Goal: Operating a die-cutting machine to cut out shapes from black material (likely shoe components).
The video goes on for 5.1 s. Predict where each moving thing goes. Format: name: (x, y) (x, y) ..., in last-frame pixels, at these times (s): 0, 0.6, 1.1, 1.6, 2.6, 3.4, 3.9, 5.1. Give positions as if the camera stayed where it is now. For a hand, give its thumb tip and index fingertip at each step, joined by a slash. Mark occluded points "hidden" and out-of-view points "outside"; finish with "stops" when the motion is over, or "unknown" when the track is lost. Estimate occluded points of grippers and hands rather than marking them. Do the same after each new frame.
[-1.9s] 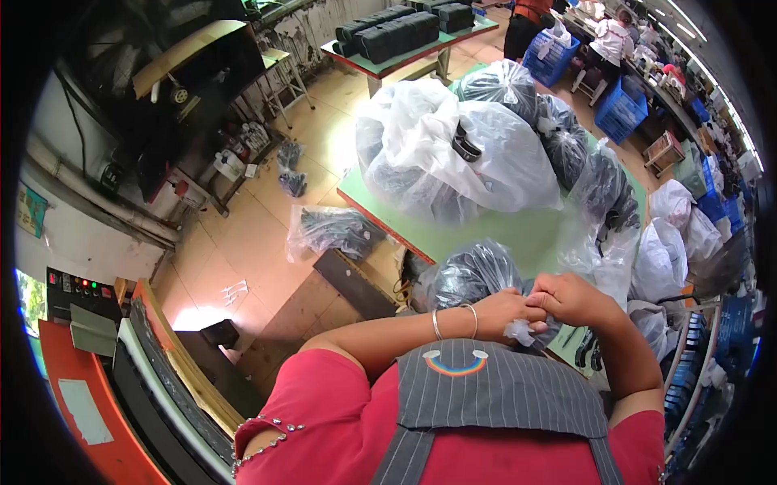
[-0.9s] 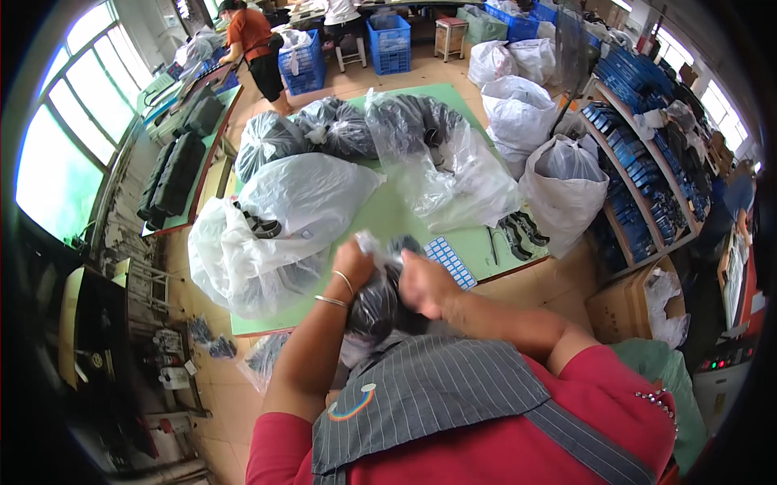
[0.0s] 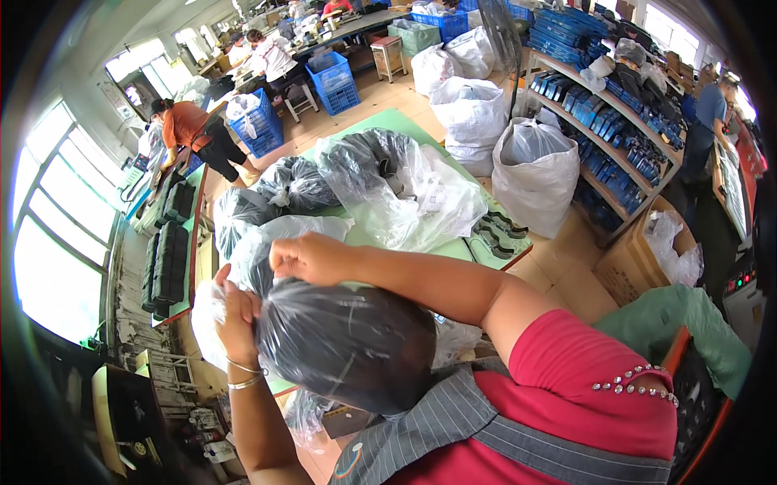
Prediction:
pair of clear plastic bags of black pieces: (316, 321) (314, 341) (316, 329) (328, 333) (322, 319) (340, 263) (340, 264) (349, 252)
left hand: (229, 282)/(231, 266) (279, 328)/(268, 324) (300, 333)/(298, 329) (347, 334)/(338, 330) (320, 310)/(320, 309) (311, 272)/(311, 274) (323, 294)/(319, 295) (339, 310)/(336, 311)
right hand: (276, 275)/(277, 266) (249, 292)/(260, 286) (302, 305)/(304, 307) (335, 322)/(339, 326) (321, 318)/(313, 294) (331, 261)/(338, 259) (344, 258)/(345, 255) (388, 249)/(393, 249)

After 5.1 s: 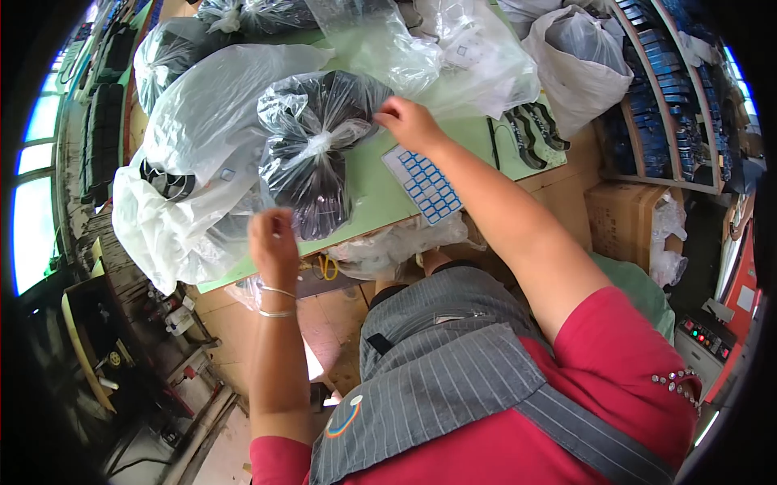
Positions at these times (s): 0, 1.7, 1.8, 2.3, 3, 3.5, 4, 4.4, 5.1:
pair of clear plastic bags of black pieces: (316, 145) (316, 145) (316, 145) (316, 145) (317, 174) (213, 354) (226, 456) (229, 462) (151, 325)
sheet of blue-bordered labels: (422, 183) (432, 197) (429, 197) (409, 179) (390, 234) stops
small label sticker: hidden hidden hidden (442, 172) (433, 228) (336, 233) (255, 363) (249, 376) hidden
left hand: (288, 215)/(284, 218) (445, 211)/(444, 205) (437, 211)/(438, 204) (401, 200)/(392, 189) (344, 174)/(344, 172) (267, 337)/(248, 345) (301, 411)/(286, 420) (285, 413)/(274, 417) (166, 336)/(168, 334)
right hand: (374, 118)/(382, 116) (453, 199)/(451, 194) (448, 199)/(446, 196) (448, 169)/(446, 174) (436, 221)/(433, 229) (341, 235)/(340, 226) (240, 436)/(212, 408) (280, 408)/(252, 392) (339, 318)/(335, 294)

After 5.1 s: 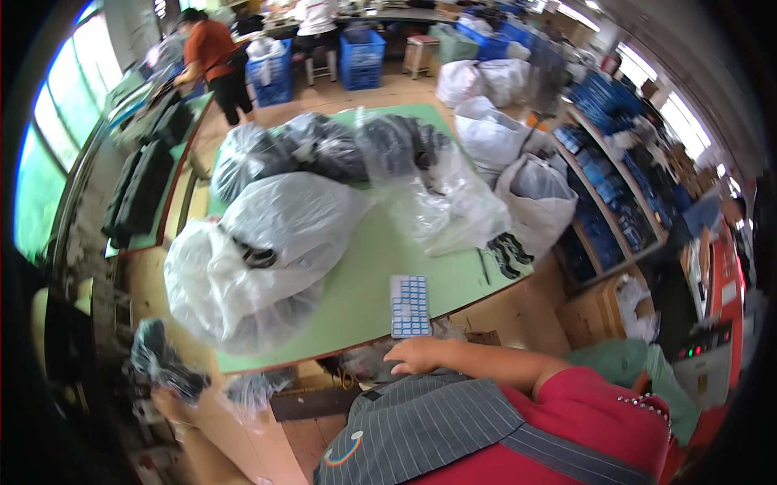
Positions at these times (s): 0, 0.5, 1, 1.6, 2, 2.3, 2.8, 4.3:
pair of clear plastic bags of black pieces: (164, 361) (200, 344) hidden hidden hidden hidden hidden hidden
curved metal cutting die: (424, 164) (424, 164) (422, 163) (461, 192) (527, 245) (557, 354) hidden hidden
left hand: (162, 389)/(163, 388) (392, 352)/(390, 336) (412, 304)/(378, 289) (406, 306)/(376, 284) (390, 283)/(373, 265) (459, 282)/(447, 265) (558, 413)/(562, 397) unknown
right hand: (395, 373)/(386, 359) (434, 264)/(432, 260) (429, 186)/(431, 183) (458, 233)/(453, 225) (506, 297)/(500, 278) (523, 385)/(520, 382) outside unknown

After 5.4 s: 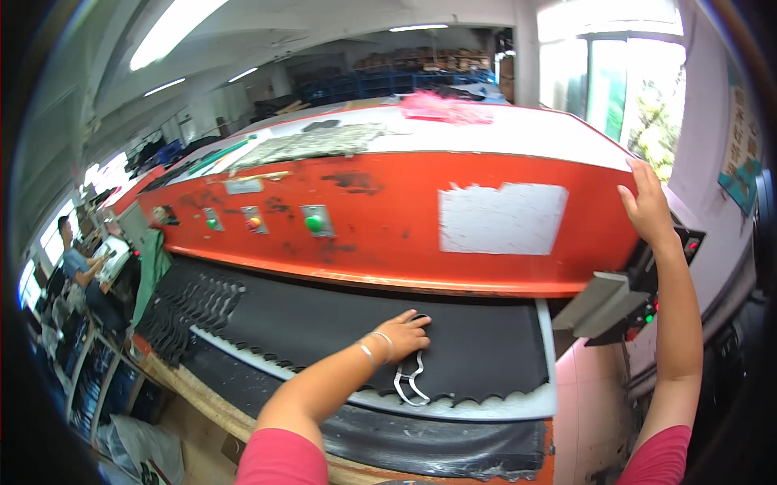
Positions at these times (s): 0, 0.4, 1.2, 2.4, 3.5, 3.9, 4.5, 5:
curved metal cutting die: (412, 367) (359, 395) (159, 367) (212, 352) (196, 331) (179, 330) (206, 324) (269, 294)
white wax block: hidden hidden (192, 166) (247, 312) (202, 311) (182, 339) (224, 342) hidden
left hand: (407, 350)/(423, 344) (336, 395)/(343, 380) (155, 368)/(167, 364) (201, 348)/(225, 344) (198, 344)/(211, 344) (174, 334)/(190, 329) (193, 323)/(208, 325) (270, 319)/(260, 298)
right hand: (626, 189)/(631, 162) (276, 209)/(265, 179) (196, 158)/(207, 158) (263, 309)/(271, 311) (206, 314)/(220, 302) (192, 356)/(192, 331) (243, 357)/(240, 331) (377, 127)/(386, 114)

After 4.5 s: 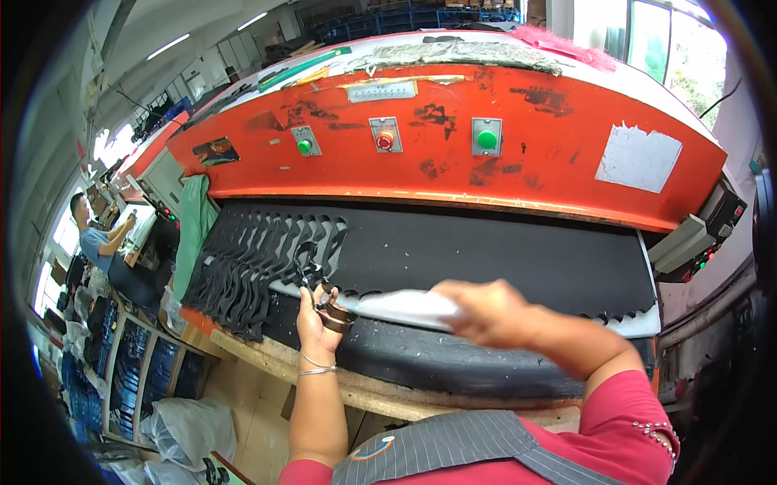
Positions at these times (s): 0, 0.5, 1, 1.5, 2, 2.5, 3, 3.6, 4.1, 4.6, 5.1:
curved metal cutting die: (321, 285) (397, 231) (384, 240) (352, 240) (351, 240) (349, 240) (347, 250) hidden hidden (338, 231) (339, 264)
sliding press tray with wooden edge: (413, 352) (413, 352) (413, 352) (413, 352) (413, 352) (379, 353) (356, 337) (298, 251) (325, 271) (324, 286) (305, 336)
layered black material sheet: (401, 249) (401, 249) (401, 249) (401, 249) (401, 249) (373, 253) (344, 253) (229, 221) (225, 236) (316, 232) (341, 258)
left hand: (298, 288)/(321, 286) (399, 262)/(379, 238) (341, 252)/(343, 242) (333, 281)/(336, 271) (334, 278)/(336, 271) (331, 275)/(333, 268) (332, 276)/(333, 269) (278, 163)/(278, 173) (321, 312)/(323, 311) (327, 325)/(325, 326) (329, 316)/(323, 290)
right hand: (445, 320)/(436, 285) (565, 53)/(566, 42) (382, 282)/(400, 237) (344, 286)/(357, 252) (348, 285)/(356, 251) (344, 281)/(352, 246) (342, 283)/(352, 244) (451, 121)/(493, 101) (347, 338)/(352, 312) (356, 351)/(355, 332) (348, 284)/(333, 274)

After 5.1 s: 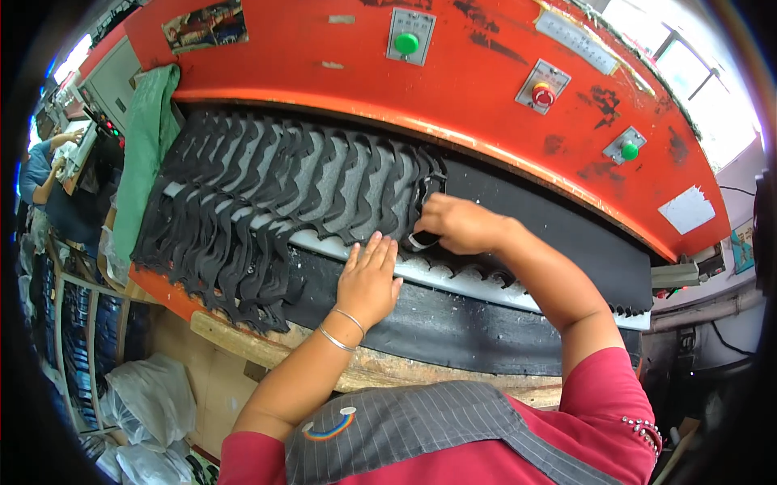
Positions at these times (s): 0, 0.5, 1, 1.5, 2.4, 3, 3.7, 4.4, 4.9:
curved metal cutting die: (427, 209) (454, 307) (530, 325) (505, 217) (456, 201) (453, 203) hidden hidden (455, 192)
sliding press tray with wooden edge: (407, 321) (407, 321) (407, 321) (407, 321) (407, 321) (427, 310) (466, 237) (442, 247) (438, 277)
layered black material sheet: (401, 196) (401, 196) (401, 196) (401, 196) (401, 196) (443, 186) (244, 142) (227, 188) (427, 193)
stack of curved black cut pieces: hidden (450, 302) (406, 311) (382, 214) (371, 303) stops
left hand: (399, 280)/(391, 242) (461, 336)/(448, 291) (311, 281)/(356, 300) (449, 244)/(437, 218) (378, 269)/(370, 231) (417, 273)/(423, 242) (412, 65)/(402, 76) (439, 293)/(434, 267) (430, 320)/(420, 301)
right hand: (443, 239)/(420, 224) (443, 343)/(455, 317) (513, 354)/(513, 337) (483, 262)/(499, 246) (434, 266)/(461, 215) (429, 262)/(458, 214) (686, 164)/(700, 162) (470, 301)/(484, 274) (466, 331)/(468, 308)

